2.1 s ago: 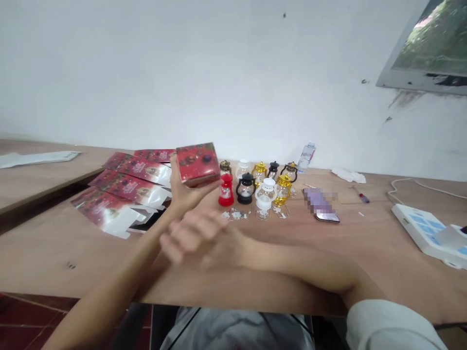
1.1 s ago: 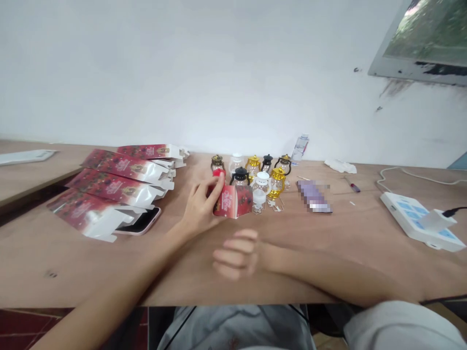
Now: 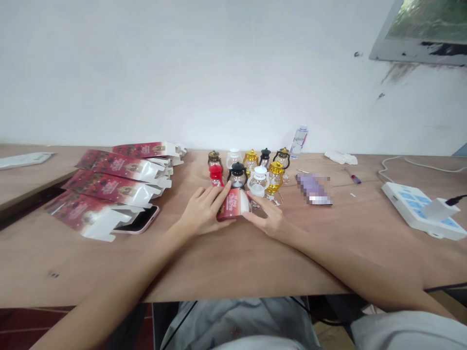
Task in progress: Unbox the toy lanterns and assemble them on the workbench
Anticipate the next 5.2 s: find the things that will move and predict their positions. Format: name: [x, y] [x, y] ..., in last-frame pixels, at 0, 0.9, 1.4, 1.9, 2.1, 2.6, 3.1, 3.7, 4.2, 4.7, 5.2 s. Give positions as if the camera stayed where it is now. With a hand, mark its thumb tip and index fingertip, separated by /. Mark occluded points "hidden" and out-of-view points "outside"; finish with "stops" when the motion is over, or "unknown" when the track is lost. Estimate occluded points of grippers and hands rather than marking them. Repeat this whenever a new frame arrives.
red printed lantern box: [233, 204] [236, 206] [233, 201] [230, 201] [235, 208] [242, 209] [230, 198] [215, 187] [210, 187] [215, 187] [225, 196]
red toy lantern: hidden hidden hidden hidden hidden hidden [262, 181] [296, 186] stops
thin wire lantern handle: hidden hidden hidden hidden hidden hidden [285, 167] [306, 170] hidden hidden hidden
left hand: [235, 216]/[233, 182] [238, 218]/[236, 184] [238, 216]/[229, 180] [230, 211]/[226, 182] [236, 219]/[233, 189] [240, 219]/[241, 196] [229, 205]/[222, 181] [224, 202]/[202, 175] [209, 187]/[203, 177] [209, 182]/[214, 178] [224, 193]/[220, 183]
right hand: [252, 214]/[241, 215] [275, 196]/[274, 190] [256, 218]/[248, 213] [255, 206]/[250, 202] [255, 201]/[252, 191] [252, 204]/[260, 182] [282, 170]/[280, 172] [302, 164]/[304, 169] [289, 168]/[288, 161] [249, 214]/[248, 199] [241, 227]/[259, 216]

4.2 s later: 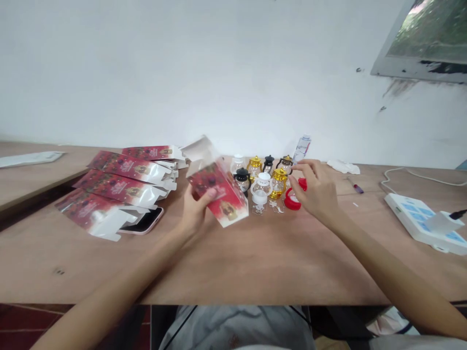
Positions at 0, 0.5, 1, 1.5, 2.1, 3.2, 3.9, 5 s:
red printed lantern box: [217, 192] [221, 191] [231, 200] [229, 196] [228, 200] hidden [146, 152] [146, 152]
red toy lantern: [295, 194] [295, 194] [295, 194] [295, 194] [295, 194] [295, 194] [296, 195] [240, 201]
left hand: [216, 191]/[210, 181] [215, 186]/[220, 182] [230, 197]/[226, 188] [219, 185]/[225, 184] [216, 191]/[221, 185] unknown
right hand: [293, 175]/[292, 169] [253, 220]/[253, 205] [245, 232]/[263, 222] [259, 223]/[249, 219] [260, 228]/[257, 221] [269, 213]/[264, 203] [292, 187]/[294, 176] [259, 219]/[265, 224]

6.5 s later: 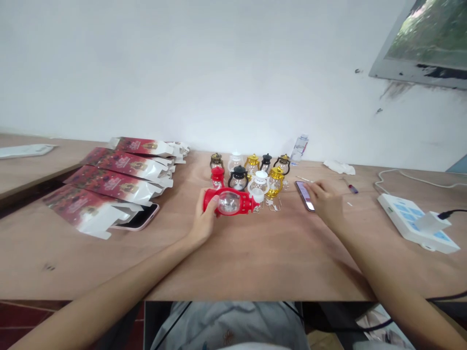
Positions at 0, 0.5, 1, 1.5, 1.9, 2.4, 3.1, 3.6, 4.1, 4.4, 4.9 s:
red toy lantern: [230, 202] [231, 204] [232, 204] [223, 199] [236, 220] [242, 221] [238, 218] [242, 223] [241, 227] [243, 230] [245, 233]
smartphone with lit screen: [306, 196] [309, 194] [315, 195] [329, 193] stops
left hand: [220, 195]/[216, 196] [221, 197]/[217, 198] [224, 199]/[219, 196] [237, 208]/[224, 190] [244, 226]/[243, 210] [245, 226]/[245, 211] [242, 224]/[242, 209] [247, 228]/[247, 213] [248, 231]/[247, 216] [249, 233]/[250, 218] [249, 236]/[252, 222]
right hand: [307, 186]/[305, 188] [294, 208]/[302, 190] [312, 205]/[336, 185] [312, 199]/[325, 184] [248, 225]/[242, 226] [268, 209]/[264, 211] [283, 198]/[280, 200] [255, 224]/[249, 225] [255, 229]/[246, 227] [256, 232]/[249, 232] [256, 235]/[251, 237]

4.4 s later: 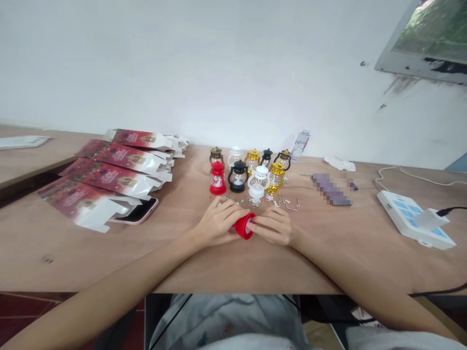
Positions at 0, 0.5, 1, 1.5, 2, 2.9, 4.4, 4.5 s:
red toy lantern: [243, 225] [244, 228] [242, 218] [243, 217] [243, 222] [240, 212] [234, 206] [236, 209]
left hand: [248, 228]/[249, 213] [248, 231]/[252, 217] [247, 224]/[244, 208] [245, 223]/[247, 205] [248, 229]/[251, 208] [244, 219]/[245, 201] [240, 211]/[246, 197] [240, 211]/[253, 207]
right hand: [256, 227]/[248, 227] [256, 230]/[250, 232] [283, 187]/[282, 189] [282, 190]/[281, 190] [255, 226]/[248, 223] [261, 207]/[262, 207] [250, 213]/[253, 218] [246, 220]/[245, 220]

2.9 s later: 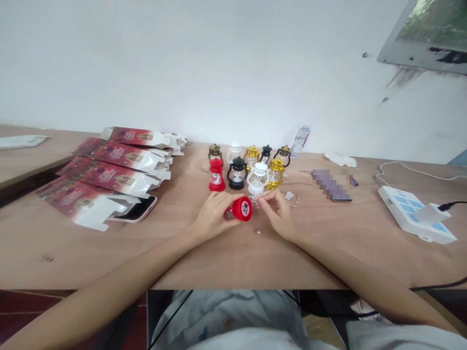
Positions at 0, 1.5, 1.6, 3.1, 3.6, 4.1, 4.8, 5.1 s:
red toy lantern: [239, 209] [233, 203] [234, 206] [236, 211] [238, 213] [273, 200] [290, 184] [297, 177]
red toy lantern: [216, 176] [216, 176] [216, 176] [216, 176] [216, 176] [216, 176] [217, 175] [209, 164]
left hand: [243, 216]/[244, 198] [239, 208]/[244, 194] [238, 208]/[251, 204] [241, 212]/[252, 207] [243, 214]/[256, 214] [242, 216]/[254, 207] [222, 190]/[211, 176] [214, 179]/[201, 163]
right hand: [260, 204]/[261, 204] [249, 210]/[253, 215] [245, 217]/[245, 217] [288, 187]/[289, 190] [281, 183]/[280, 191] [271, 199]/[267, 188] unknown

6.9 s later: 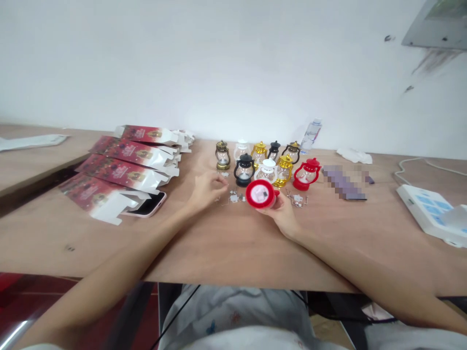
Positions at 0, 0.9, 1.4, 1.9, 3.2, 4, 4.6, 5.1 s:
left hand: [226, 187]/[226, 187] [259, 203]/[263, 202] [258, 203]/[261, 203] [223, 186]/[227, 185] [255, 198]/[257, 197] [236, 190]/[237, 188] stops
right hand: [255, 208]/[262, 194] [261, 202]/[270, 192] [263, 202]/[270, 192] [260, 202]/[270, 191] stops

